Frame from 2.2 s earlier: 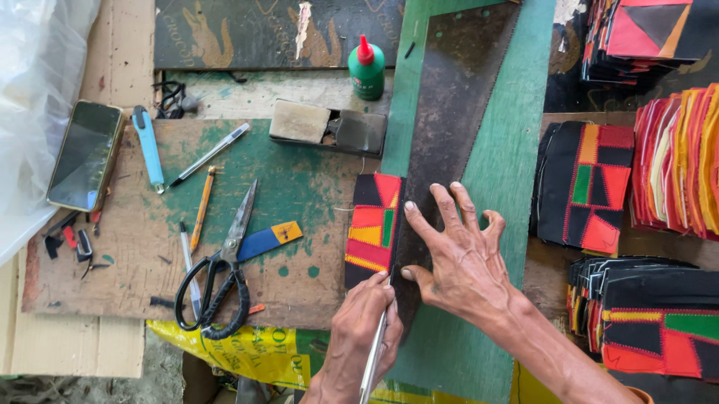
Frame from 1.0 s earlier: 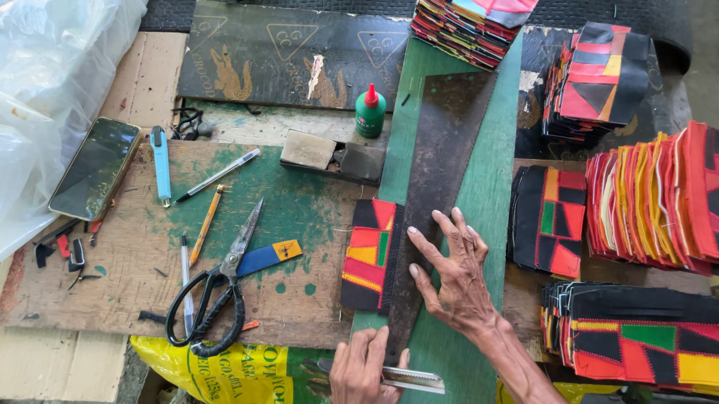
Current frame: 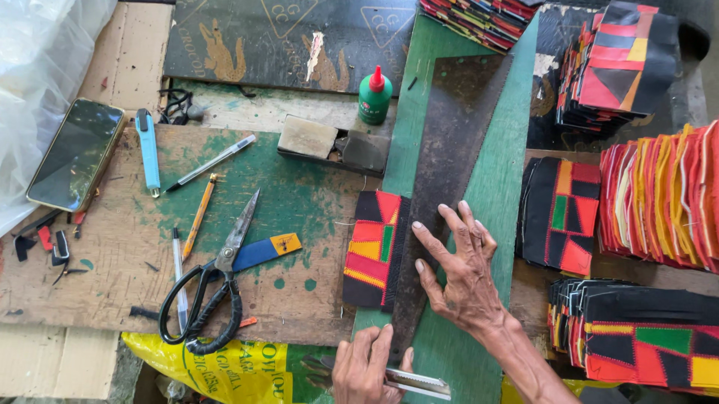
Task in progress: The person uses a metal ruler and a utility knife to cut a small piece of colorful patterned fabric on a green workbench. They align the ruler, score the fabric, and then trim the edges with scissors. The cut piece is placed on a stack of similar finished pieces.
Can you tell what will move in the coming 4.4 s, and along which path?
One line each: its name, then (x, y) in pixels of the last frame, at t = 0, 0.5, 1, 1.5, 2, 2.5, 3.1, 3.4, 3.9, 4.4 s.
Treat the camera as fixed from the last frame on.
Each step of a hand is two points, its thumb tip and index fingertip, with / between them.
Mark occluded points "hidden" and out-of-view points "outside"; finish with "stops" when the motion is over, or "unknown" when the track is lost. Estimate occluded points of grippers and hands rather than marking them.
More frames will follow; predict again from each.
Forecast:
silver utility knife: (397, 379) (397, 384) (397, 386) (397, 383) (397, 384) (397, 381) (352, 380) (367, 381) (370, 273) (377, 272)
left hand: (405, 351)/(385, 327) (408, 355)/(386, 326) (409, 355)/(389, 328) (407, 356)/(388, 330) (407, 355)/(388, 329) (407, 354)/(387, 328) (376, 345)/(370, 331) (371, 364)/(369, 354) (392, 245)/(392, 230) (397, 243)/(393, 227)
right hand: (422, 267)/(417, 229) (415, 269)/(418, 228) (415, 269)/(419, 228) (415, 269)/(419, 228) (416, 270)/(418, 228) (406, 293)/(413, 224) (405, 292)/(412, 228) (409, 293)/(411, 224) stops

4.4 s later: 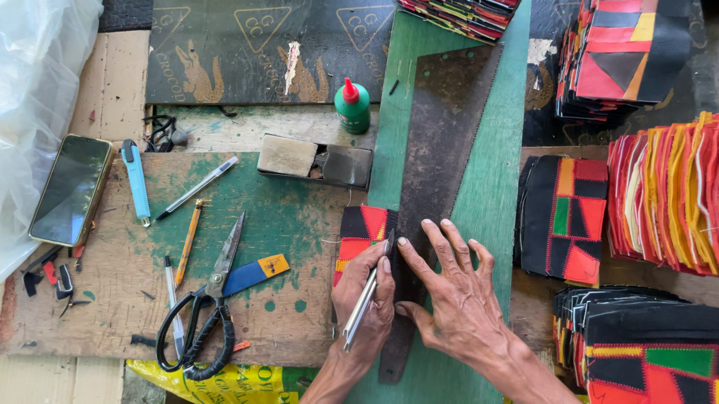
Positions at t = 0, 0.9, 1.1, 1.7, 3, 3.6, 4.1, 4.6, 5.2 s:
silver utility knife: (365, 296) (375, 297) (375, 312) (369, 383) (365, 298) (377, 300) (375, 374) (370, 389) (357, 327)
left hand: (384, 264)/(380, 247) (397, 260)/(391, 249) (394, 277)/(388, 262) (386, 344)/(383, 326) (385, 262)/(381, 243) (396, 266)/(392, 257) (390, 326)/(388, 305) (385, 349)/(384, 330) (377, 299)/(374, 273)

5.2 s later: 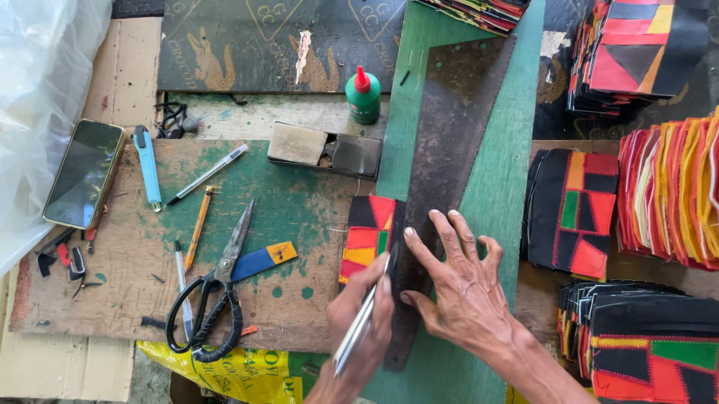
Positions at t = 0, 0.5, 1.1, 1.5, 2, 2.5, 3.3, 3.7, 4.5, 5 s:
colorful patchwork fabric piece: (368, 240) (368, 240) (368, 240) (368, 240) (368, 240) (368, 240) (368, 240) (368, 240) (398, 300) (393, 311)
rusty saw blade (metal ruler): (442, 172) (442, 172) (442, 172) (442, 172) (442, 172) (442, 172) (449, 180) (457, 189) (465, 187) (465, 187)
silver utility knife: (363, 314) (373, 288) (388, 287) (383, 287) (387, 285) (378, 368) (364, 373) (281, 372) (295, 356) (334, 337)
left hand: (384, 287)/(381, 262) (392, 255)/(387, 235) (404, 253)/(402, 240) (402, 255)/(398, 237) (407, 254)/(403, 240) (393, 330)/(391, 312) (383, 334)/(380, 315) (298, 343)/(296, 321) (309, 334)/(308, 309) (352, 306)/(352, 283)
right hand: (408, 300)/(406, 231) (411, 299)/(406, 227) (415, 297)/(408, 227) (417, 297)/(408, 228) (418, 296)/(410, 226) (411, 297)/(409, 227) (418, 239)/(413, 200) (409, 235)/(414, 204) (441, 318)/(449, 306) (417, 258)/(426, 235)

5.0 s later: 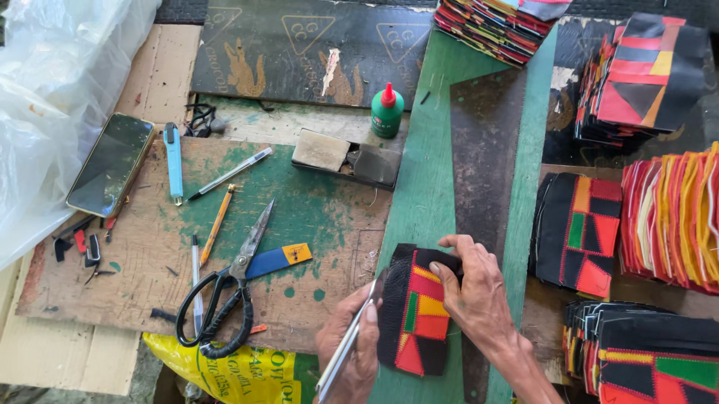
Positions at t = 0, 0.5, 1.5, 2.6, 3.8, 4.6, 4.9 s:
colorful patchwork fabric piece: (418, 310) (429, 306) stops
silver utility knife: (349, 339) (374, 331) (387, 341) (400, 340) (387, 346) (398, 339) (401, 338)
left hand: (369, 309)/(370, 286) (391, 301)/(390, 279) (399, 310)/(397, 286) (406, 310)/(408, 284) (401, 312)/(400, 288) (406, 302)/(406, 283) (410, 303)/(411, 284)
right hand: (435, 267)/(445, 245) (441, 263)/(434, 250) (439, 262)/(428, 244) (439, 265)/(418, 248) stops

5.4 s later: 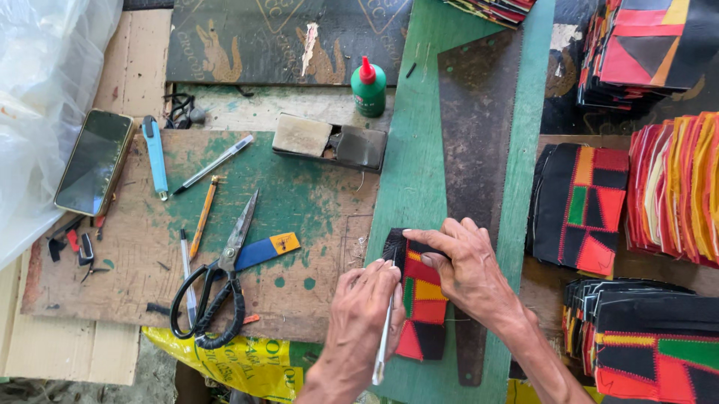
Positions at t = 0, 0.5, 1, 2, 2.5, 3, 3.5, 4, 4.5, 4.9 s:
silver utility knife: (386, 323) (364, 325) (373, 335) (375, 337) (381, 337) (377, 337) (371, 331) (374, 335) (378, 335) (372, 335)
left hand: (399, 295)/(401, 275) (383, 296)/(380, 273) (389, 304)/(387, 282) (387, 302)/(388, 281) (394, 304)/(395, 279) (394, 302)/(395, 283) (390, 296)/(386, 277) stops

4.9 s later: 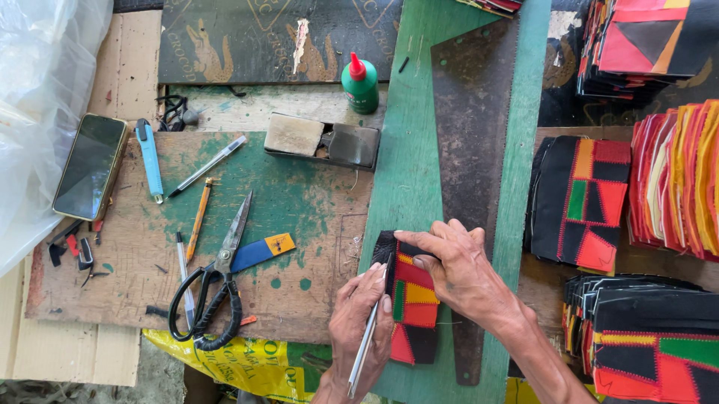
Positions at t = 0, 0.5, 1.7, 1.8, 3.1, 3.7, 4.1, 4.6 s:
colorful patchwork fabric piece: (412, 297) (413, 298) (417, 297) (405, 301) (443, 262) (434, 277) (432, 283) (433, 284)
silver utility knife: (367, 334) (370, 335) (382, 309) (365, 344) (334, 290) stops
black-handled scissors: (220, 268) (220, 268) (220, 268) (220, 268) (207, 280) (331, 302) (338, 301) (339, 301)
left hand: (383, 298)/(383, 277) (386, 297)/(384, 279) (395, 310)/(389, 299) (362, 328)/(352, 316) (225, 314)/(199, 301) (328, 346)/(320, 304) (324, 347)/(323, 293) (320, 340)/(323, 303)
right hand: (418, 263)/(397, 234) (419, 261)/(398, 233) (420, 260)/(400, 236) (420, 260)/(400, 235) (441, 217)/(446, 205) (403, 249)/(408, 236) (401, 260)/(402, 244) (399, 258)/(402, 244)

